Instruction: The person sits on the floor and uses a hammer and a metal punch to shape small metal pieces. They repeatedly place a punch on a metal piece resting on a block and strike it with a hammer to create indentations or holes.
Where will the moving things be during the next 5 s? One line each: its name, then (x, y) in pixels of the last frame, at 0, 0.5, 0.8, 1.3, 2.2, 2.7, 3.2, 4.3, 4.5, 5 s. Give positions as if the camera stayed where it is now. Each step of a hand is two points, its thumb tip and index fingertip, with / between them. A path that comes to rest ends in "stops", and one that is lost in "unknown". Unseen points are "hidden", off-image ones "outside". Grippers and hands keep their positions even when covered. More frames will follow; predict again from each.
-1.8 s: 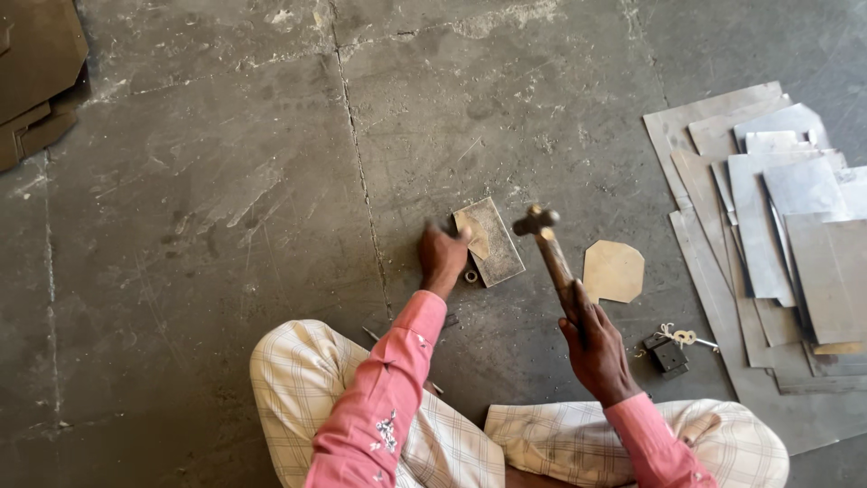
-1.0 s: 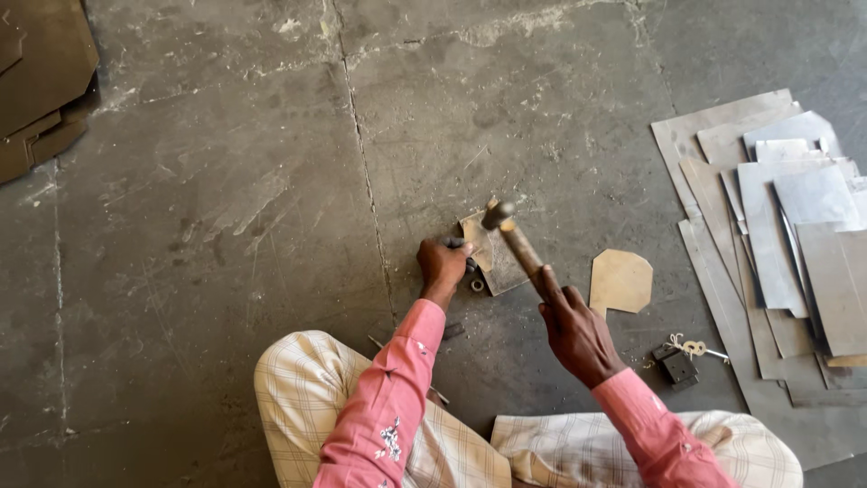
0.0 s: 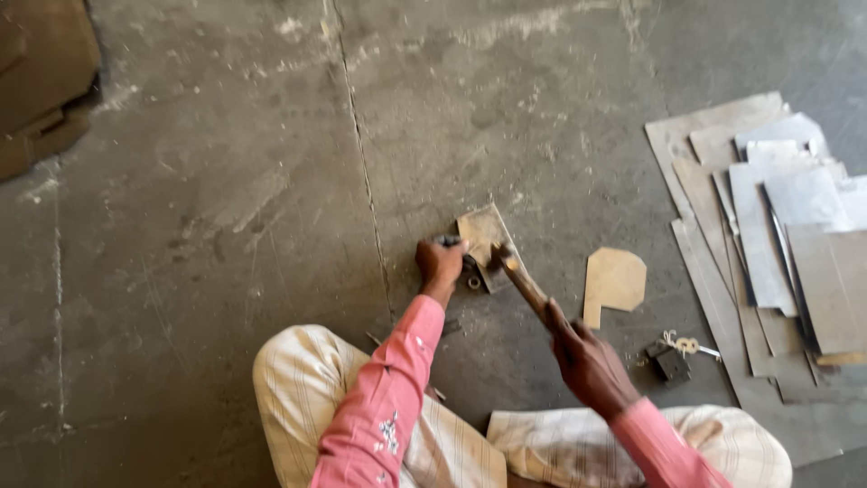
ball-peen hammer with wooden handle: (531, 293) (547, 381) (547, 381) (540, 365) (543, 274) (546, 291) (570, 278) (531, 293) (535, 298) (528, 257)
small leaf-shaped brass piece: (475, 247) (432, 245) (419, 238) stops
large octagonal brass plate with a tab: (614, 281) (626, 280) (582, 272) (468, 252) (468, 226) (471, 228) (481, 225) (461, 229) (462, 226) (479, 249)
left hand: (464, 237)/(455, 242) (432, 248)/(439, 243) (505, 264)/(512, 275) (443, 228)/(442, 223) (467, 233)/(443, 220) (468, 233)/(443, 221) (475, 233)/(448, 221) (459, 234)/(431, 220) (462, 237)/(437, 223) (476, 260)/(448, 244)
right hand: (554, 344)/(555, 301) (597, 302)/(662, 291) (595, 281)/(599, 280) (548, 379)/(558, 356) (558, 329)/(567, 287) (571, 342)/(577, 303) (582, 337)/(594, 294) (558, 342)/(560, 300) (559, 347)/(564, 306) (551, 314)/(559, 272)

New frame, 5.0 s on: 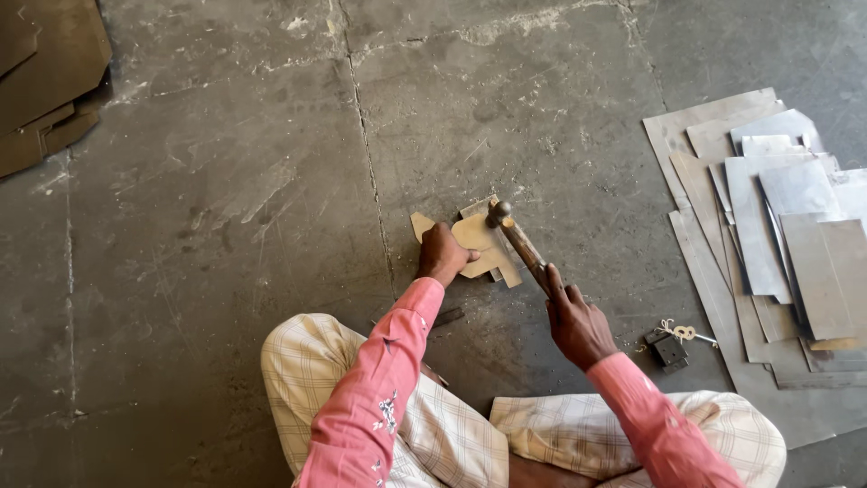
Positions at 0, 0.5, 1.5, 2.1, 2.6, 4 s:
ball-peen hammer with wooden handle: (528, 253) (514, 251) (543, 265) (535, 277) (540, 288) (577, 325)
large octagonal brass plate with a tab: (481, 245) (480, 252) (472, 240) (471, 226) (478, 234) (494, 248)
left hand: (478, 259)/(451, 244) (475, 261)/(452, 242) (466, 249)/(454, 252) (467, 246)/(454, 249) (476, 249)/(454, 263) (484, 251)/(451, 230)
right hand: (551, 308)/(558, 267) (538, 300)/(543, 260) (560, 318)/(570, 277) (558, 330)/(562, 290) (567, 335)/(568, 297) (580, 379)/(596, 335)

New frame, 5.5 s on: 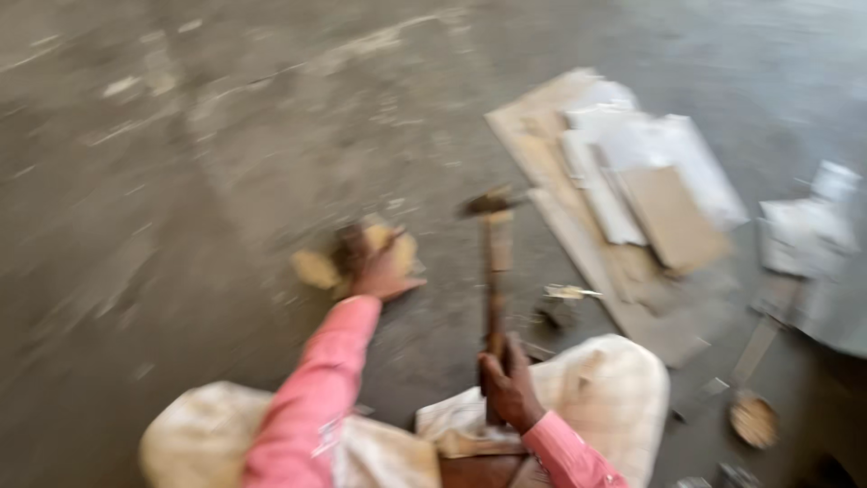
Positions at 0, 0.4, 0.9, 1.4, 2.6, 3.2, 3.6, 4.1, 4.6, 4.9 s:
ball-peen hammer with wooden handle: (496, 298) (485, 381) stops
large octagonal brass plate with a tab: (390, 248) (363, 256) stops
small shiny brass keyhole plate: hidden outside outside outside hidden (468, 336) (426, 335) (412, 327) (415, 319) (417, 322)
left hand: (424, 280)/(400, 223) (391, 286)/(390, 237) (423, 288)/(416, 233) (617, 416)/(620, 400) (460, 336)/(463, 325) (451, 340)/(453, 336) (422, 328)/(430, 310) stops
right hand: (483, 352)/(485, 345) (608, 401)/(605, 392) outside outside (760, 424)/(768, 434) (782, 407)/(788, 411) (578, 331)/(579, 325) (459, 325)/(455, 319) (450, 316)/(446, 317) (446, 316)/(442, 318)

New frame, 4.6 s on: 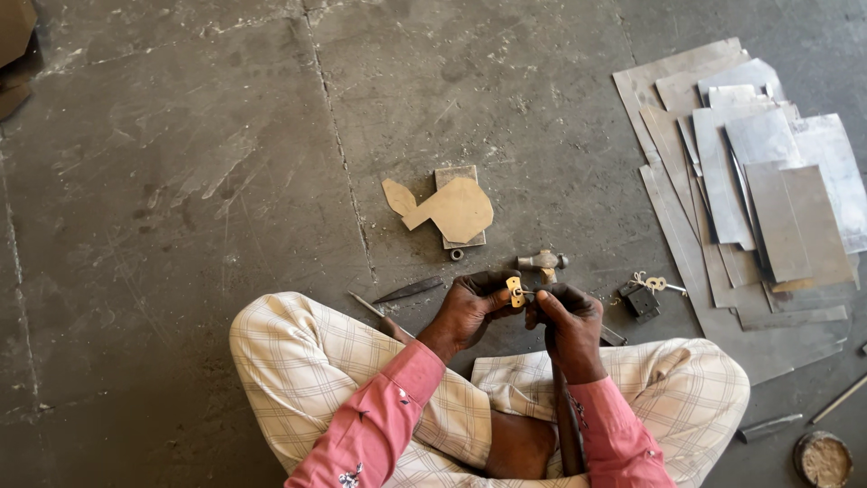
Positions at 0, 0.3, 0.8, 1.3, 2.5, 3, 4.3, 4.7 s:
small shiny brass keyhole plate: (516, 291) (515, 295) (516, 293) (513, 293) (513, 295) (512, 297) (487, 297) (489, 297)
thin metal pin: (528, 293) (526, 296) (526, 294) (524, 295) (526, 296) (523, 298) outside hidden
left hand: (508, 291)/(516, 277) (507, 291)/(514, 278) (507, 292)/(516, 278) (505, 291)/(514, 278) (505, 293)/(514, 280) (504, 295)/(511, 283) (478, 296)/(483, 283) (480, 296)/(483, 283)
right hand: (545, 294)/(539, 294) (541, 293)/(535, 294) (538, 296)/(533, 293) (542, 296)/(539, 292) (541, 299)/(536, 291) (535, 299)/(532, 293) outside outside

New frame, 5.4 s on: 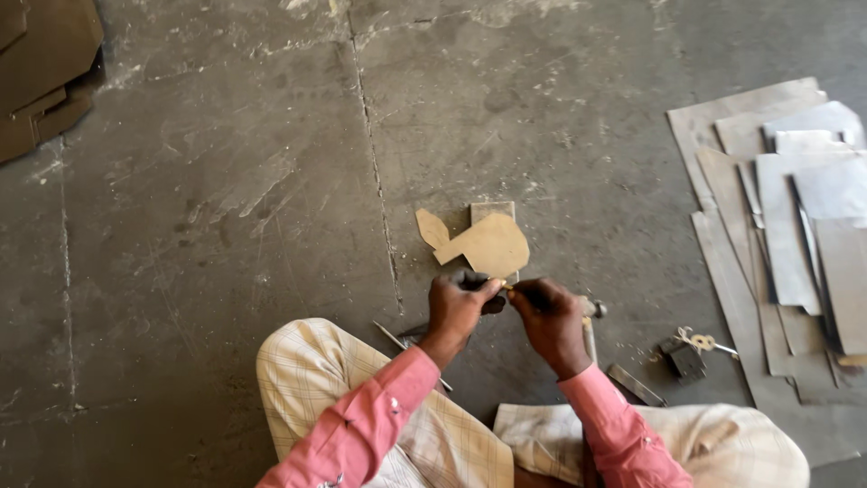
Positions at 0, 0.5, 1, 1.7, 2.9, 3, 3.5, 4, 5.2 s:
ball-peen hammer with wooden handle: (591, 359) (591, 359) (591, 359) (591, 359) (591, 359) (591, 359) (591, 359) (591, 359) (587, 390)
small shiny brass keyhole plate: (505, 285) (499, 274) (494, 276) (493, 274) (644, 303) (658, 313) (688, 328) stops
flat steel chisel punch: (634, 385) (634, 385) (634, 385) (634, 385) (634, 385) (634, 385) (609, 373) (583, 360) (520, 237)
left hand: (496, 281)/(494, 284) (484, 260)/(481, 261) (480, 260)/(478, 262) (479, 258)/(477, 260) (423, 240)/(428, 244) (451, 260)/(452, 261) (539, 369)/(538, 379) (570, 394)/(576, 359) (514, 238)/(524, 233)
right hand: (511, 293)/(515, 289) (507, 265)/(507, 265) (505, 266)/(506, 262) (502, 264)/(504, 263) (646, 313)/(645, 311) (623, 346)/(632, 336) (623, 381)/(612, 361) (605, 368)/(587, 360) (582, 411)/(577, 411)

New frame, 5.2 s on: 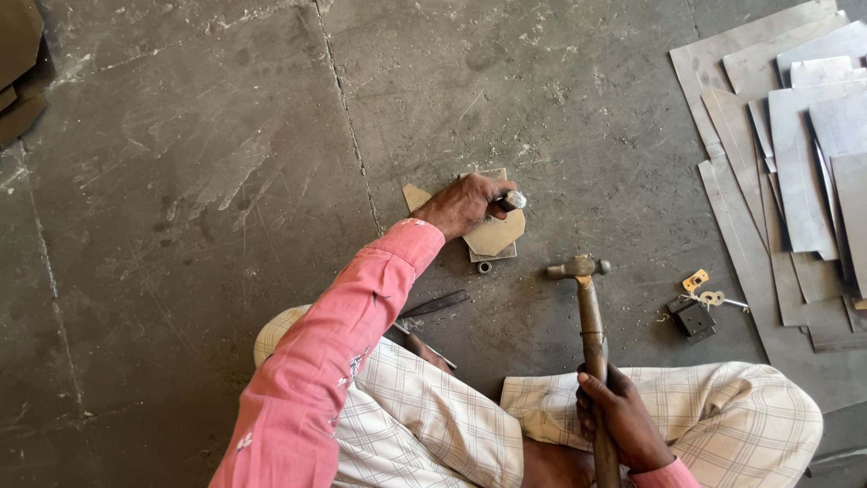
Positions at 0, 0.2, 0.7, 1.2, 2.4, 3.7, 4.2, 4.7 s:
ball-peen hammer with wooden handle: (593, 352) (596, 336) (786, 385) (678, 251) (618, 226) (595, 246) (599, 271) (799, 324)
flat steel chisel punch: (509, 202) (510, 203) (506, 213) (502, 201) (486, 198) (455, 191) (463, 195) (467, 200)
left hand: (502, 204)/(512, 197) (500, 204)/(518, 191) (496, 212)/(509, 202) (499, 214)/(506, 201) (493, 208)/(487, 196) (472, 192)/(468, 183) (477, 204)/(472, 191) (481, 212)/(474, 190)
right hand: (583, 373)/(578, 373) (582, 374)/(587, 373) (632, 360)/(648, 355) (639, 336)/(660, 320) (622, 311)/(637, 306) (567, 292)/(588, 291) (588, 325)/(602, 328) (686, 326)/(698, 325)

